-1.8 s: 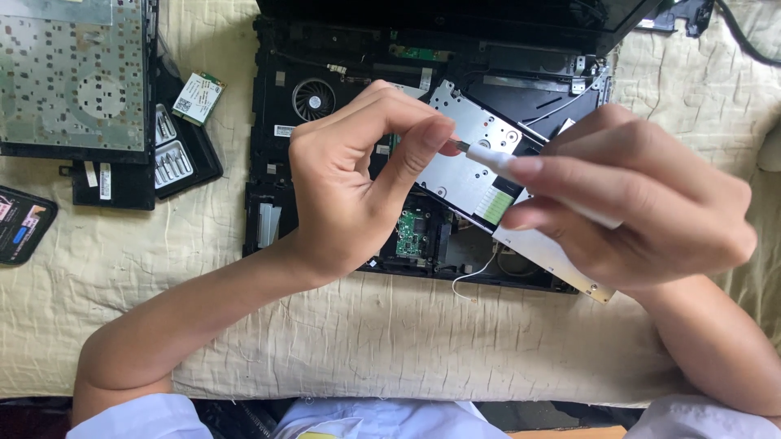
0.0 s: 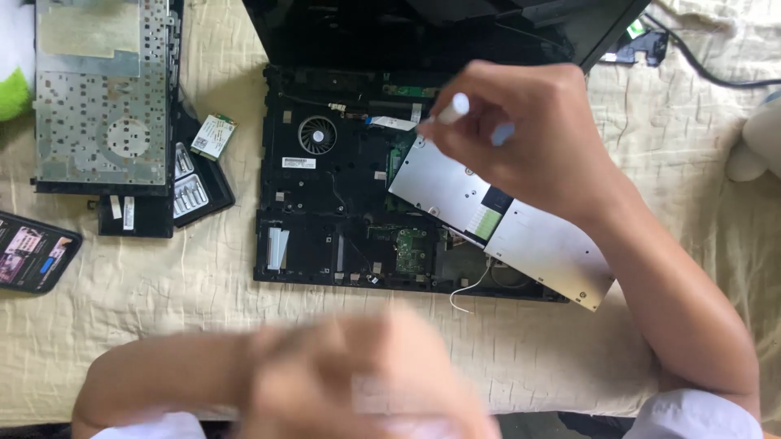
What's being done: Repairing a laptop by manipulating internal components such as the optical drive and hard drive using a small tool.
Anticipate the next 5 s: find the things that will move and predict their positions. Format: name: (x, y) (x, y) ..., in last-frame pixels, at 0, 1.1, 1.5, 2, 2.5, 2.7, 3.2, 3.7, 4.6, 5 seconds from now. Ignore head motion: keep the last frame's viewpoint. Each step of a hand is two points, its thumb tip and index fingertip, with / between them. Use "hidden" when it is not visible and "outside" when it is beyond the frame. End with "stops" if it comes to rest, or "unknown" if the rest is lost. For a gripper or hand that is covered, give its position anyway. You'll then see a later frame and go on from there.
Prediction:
white precision screwdriver: (449, 113) (431, 115) (439, 126) (438, 125) (437, 123) (425, 129) hidden hidden hidden (428, 125)
left hand: (379, 376)/(392, 411) (391, 112)/(421, 112) (440, 152)/(431, 125) (434, 135)/(429, 130) (432, 118)/(428, 128) (437, 138)/(429, 131) (438, 123)/(431, 126) (438, 158)/(426, 119) (446, 127)/(422, 121) (433, 139)/(424, 143)
right hand: (425, 121)/(444, 117) (414, 126)/(436, 123) (409, 119)/(447, 134) (425, 133)/(434, 133) (390, 124)/(454, 125) (451, 137)/(427, 127) (389, 122)/(470, 131) (410, 109)/(443, 120) (412, 104)/(465, 133) (454, 119)/(447, 136)

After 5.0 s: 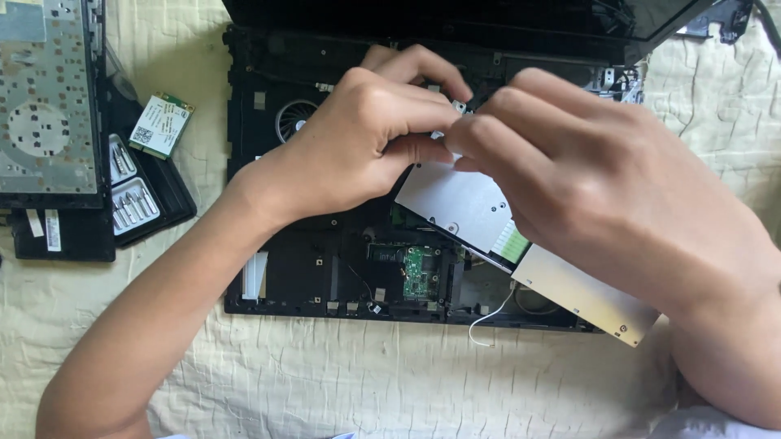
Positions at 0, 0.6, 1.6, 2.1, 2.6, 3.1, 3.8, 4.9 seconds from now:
white precision screwdriver: (459, 132) (450, 130) (663, 59) (706, 82) (670, 106) (682, 95) (690, 79) (685, 53)
silver optical drive: (532, 241) (528, 236) (546, 228) (546, 241) (552, 238) stops
left hand: (459, 145)/(446, 150) (446, 133)/(443, 137) (455, 176)/(484, 116) (444, 169)/(463, 154) (448, 179)/(461, 164) (448, 179)/(461, 164) (460, 184)/(446, 190) (445, 208)/(457, 199)
right hand: (496, 124)/(487, 150) (457, 113)/(467, 142) (665, 64)/(670, 36) (712, 100)/(714, 62) (665, 145)/(664, 90) (686, 138)/(688, 78) (699, 102)/(690, 62) (678, 66)/(680, 63)

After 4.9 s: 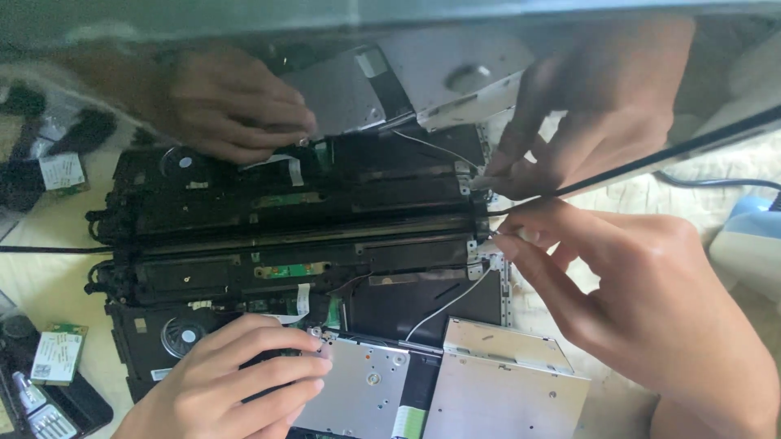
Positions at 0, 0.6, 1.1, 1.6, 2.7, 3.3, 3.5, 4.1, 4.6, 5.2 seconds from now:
white precision screwdriver: (517, 234) (515, 263) (521, 269) (522, 262) (510, 265) (518, 266) (524, 270) (323, 315) (202, 264) outside
silver optical drive: (437, 388) (437, 388) (437, 388) (437, 388) (437, 388) (437, 388) (437, 388) (426, 400) (418, 404) (405, 422)
left hand: (314, 401)/(326, 388) (311, 396)/(322, 384) (314, 395)/(325, 384) (315, 394)/(328, 384) (316, 397)/(329, 384) (299, 398)/(308, 395) (291, 398)/(302, 393) (271, 403)/(275, 404) (277, 399)/(275, 404) (274, 408)/(274, 410)
right hand: (511, 251)/(515, 242) (520, 265)/(546, 270) (526, 285)/(517, 268) (527, 269)/(544, 268) (523, 281)/(523, 274) (508, 277)/(520, 273) (502, 276)/(555, 287) (332, 337)/(321, 310) (198, 267)/(205, 264) outside

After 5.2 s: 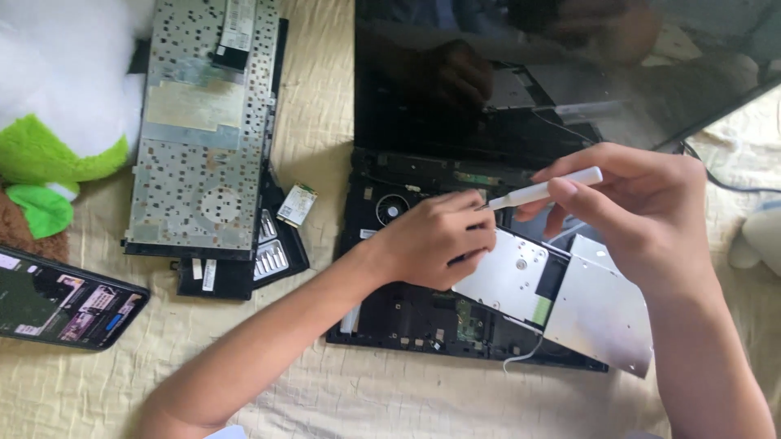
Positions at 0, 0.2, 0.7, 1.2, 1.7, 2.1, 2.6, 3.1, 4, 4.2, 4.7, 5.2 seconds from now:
white precision screwdriver: (543, 190) (517, 152) (451, 139) (463, 129) (487, 144) (480, 150) (482, 147) (490, 148) (467, 151) (469, 147) (477, 152) (452, 147)
silver optical drive: (559, 288) (559, 286) (561, 283) (573, 259) (560, 244) (560, 244) hidden hidden hidden hidden hidden hidden
left hand: (486, 247)/(483, 251) (486, 255)/(486, 256) (480, 256)/(476, 255) (500, 252)/(509, 236) (501, 244)/(486, 253) (487, 246)/(466, 264) (483, 252)/(463, 269) (476, 256)/(463, 273) (480, 258)/(466, 269) stops
right hand: (541, 183)/(537, 185) (510, 153)/(512, 156) (446, 142)/(455, 148) (463, 133)/(460, 124) (485, 154)/(484, 135) (480, 163)/(481, 145) (481, 157)/(480, 141) (489, 153)/(490, 144) (476, 157)/(465, 144) (483, 153)/(469, 139) (478, 157)/(474, 147) (473, 150)/(452, 140)

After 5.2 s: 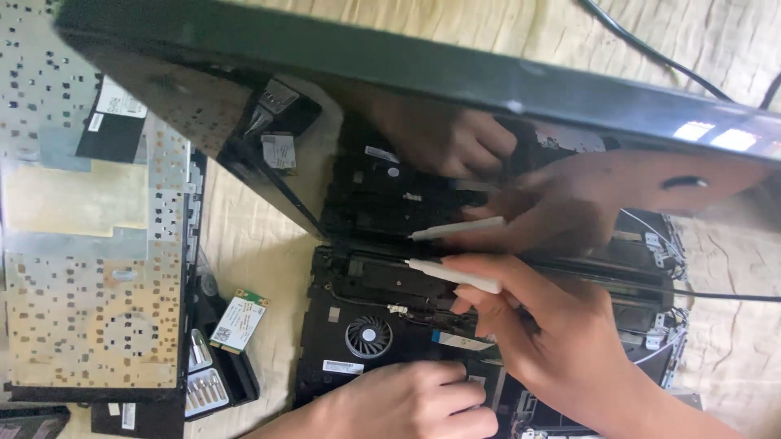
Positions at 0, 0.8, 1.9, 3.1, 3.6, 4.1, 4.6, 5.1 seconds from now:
white precision screwdriver: (454, 276) (451, 295) (446, 286) outside outside outside outside outside
left hand: (482, 432)/(464, 428) (475, 431)/(470, 427) outside (392, 306)/(395, 279) (396, 292)/(397, 290) (398, 277)/(399, 278) (403, 275)/(396, 274) (399, 271)/(393, 264)
right hand: (486, 286)/(456, 266) (468, 307)/(453, 287) (459, 296)/(446, 277) outside outside outside outside outside

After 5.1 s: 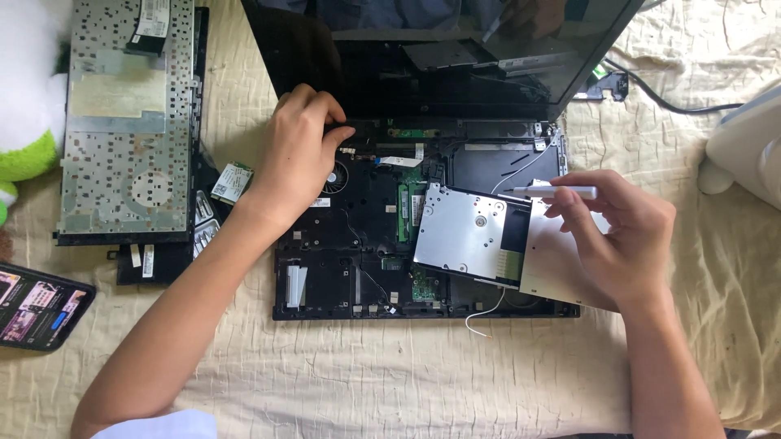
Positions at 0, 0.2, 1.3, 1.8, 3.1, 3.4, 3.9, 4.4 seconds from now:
white precision screwdriver: (549, 191) (549, 193) (520, 163) (360, 131) (410, 81) (414, 81) (415, 85) (403, 84)
left hand: (348, 132)/(340, 119) (349, 131)/(340, 126) (273, 74)/(222, 52) (202, 91)/(148, 56) (148, 73)/(144, 109) (85, 96)/(127, 108) (141, 101)/(145, 116) (153, 75)/(152, 105)
right hand: (558, 189)/(557, 188) (555, 193)/(553, 188) (530, 160)/(532, 147) (366, 136)/(385, 77) (410, 38)/(436, 73) (409, 43)/(435, 78) (414, 51)/(439, 83) (399, 67)/(425, 77)

